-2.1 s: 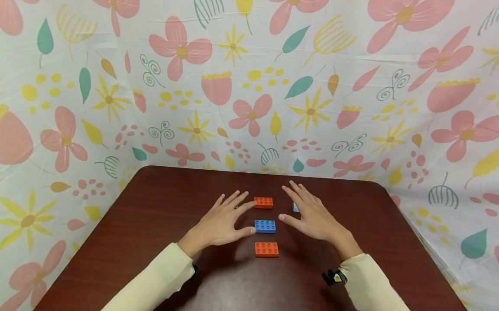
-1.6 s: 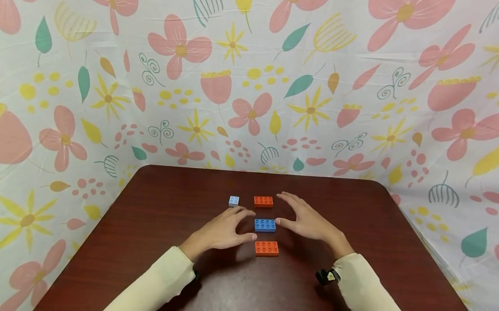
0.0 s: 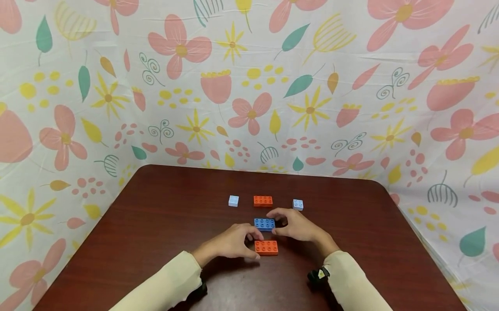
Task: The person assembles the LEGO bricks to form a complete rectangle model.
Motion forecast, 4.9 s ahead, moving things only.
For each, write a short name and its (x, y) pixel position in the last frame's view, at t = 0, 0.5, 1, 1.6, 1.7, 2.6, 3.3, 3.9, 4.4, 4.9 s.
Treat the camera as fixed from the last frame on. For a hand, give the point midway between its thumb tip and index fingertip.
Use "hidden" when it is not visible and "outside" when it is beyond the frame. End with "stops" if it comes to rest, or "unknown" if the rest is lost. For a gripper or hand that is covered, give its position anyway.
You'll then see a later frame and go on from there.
orange 2x4 LEGO brick: (267, 248) (267, 248) (265, 247) (257, 237) (255, 234) (250, 231) (252, 236) stops
blue 2x4 LEGO brick: (264, 225) (264, 225) (265, 224) (270, 223) (271, 223) (278, 231) (274, 238) stops
left hand: (270, 250) (270, 249) (269, 248) (261, 238) (259, 235) (253, 231) (256, 237) stops
right hand: (277, 224) (277, 225) (277, 225) (281, 225) (283, 225) (289, 233) (286, 239) stops

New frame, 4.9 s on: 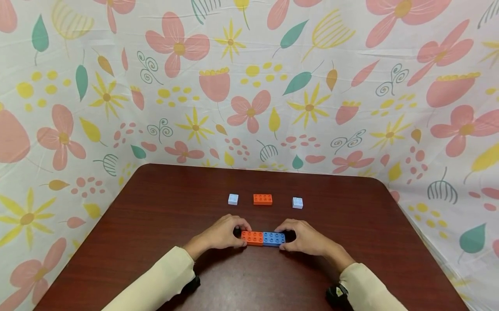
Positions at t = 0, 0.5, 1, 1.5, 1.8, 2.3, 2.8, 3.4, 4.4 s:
orange 2x4 LEGO brick: (263, 199) (263, 199) (263, 199) (263, 199) (263, 199) (263, 199) (263, 200) (263, 199) (266, 225)
right hand: (284, 240) (284, 220) (281, 197) (277, 193) (276, 197) (273, 199) (273, 200) (273, 199) (276, 227)

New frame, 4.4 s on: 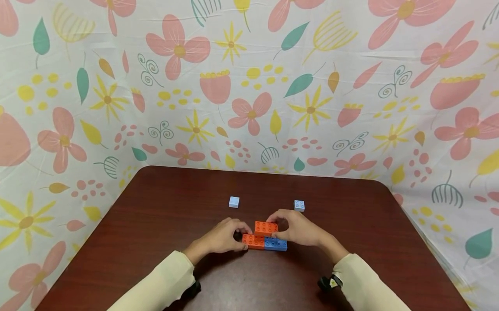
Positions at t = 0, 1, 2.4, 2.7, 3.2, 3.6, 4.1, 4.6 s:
right hand: (277, 231) (275, 240) (276, 240) (277, 240) (277, 240) (276, 241) (276, 241) (288, 220)

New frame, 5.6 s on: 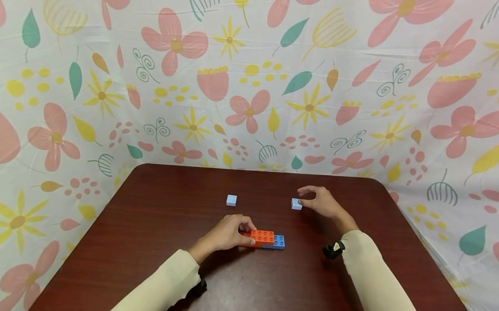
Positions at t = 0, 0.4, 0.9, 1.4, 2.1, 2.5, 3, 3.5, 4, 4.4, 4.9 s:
light blue 2x2 LEGO brick: (296, 204) (296, 204) (296, 204) (297, 204) (297, 205) (295, 208) (291, 219) (286, 229) (282, 238) stops
right hand: (307, 196) (308, 198) (306, 202) (305, 203) (305, 205) (303, 209) (298, 220) (292, 230) (289, 239) stops

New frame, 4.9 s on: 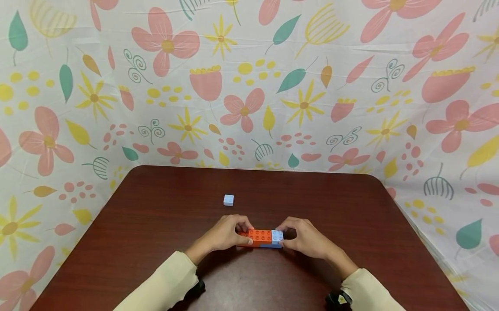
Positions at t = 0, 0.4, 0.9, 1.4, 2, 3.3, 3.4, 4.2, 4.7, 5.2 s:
light blue 2x2 LEGO brick: (228, 200) (228, 200) (228, 200) (228, 200) (228, 200) (229, 205) (229, 207) (238, 232) (243, 236) (242, 234)
left hand: (261, 237) (261, 237) (254, 221) (244, 205) (239, 198) (240, 205) (240, 208) (249, 233) (254, 238) (253, 236)

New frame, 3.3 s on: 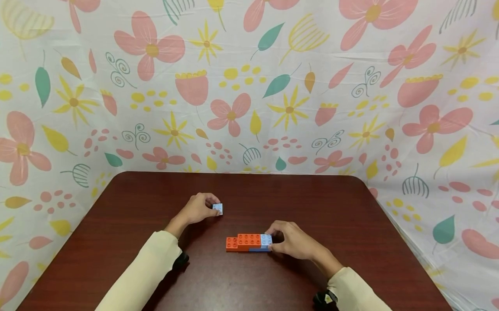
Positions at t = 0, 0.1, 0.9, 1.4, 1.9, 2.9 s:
light blue 2x2 LEGO brick: (218, 209) (218, 211) (227, 236) (232, 240) stops
left hand: (228, 209) (229, 211) (238, 237) (242, 241) stops

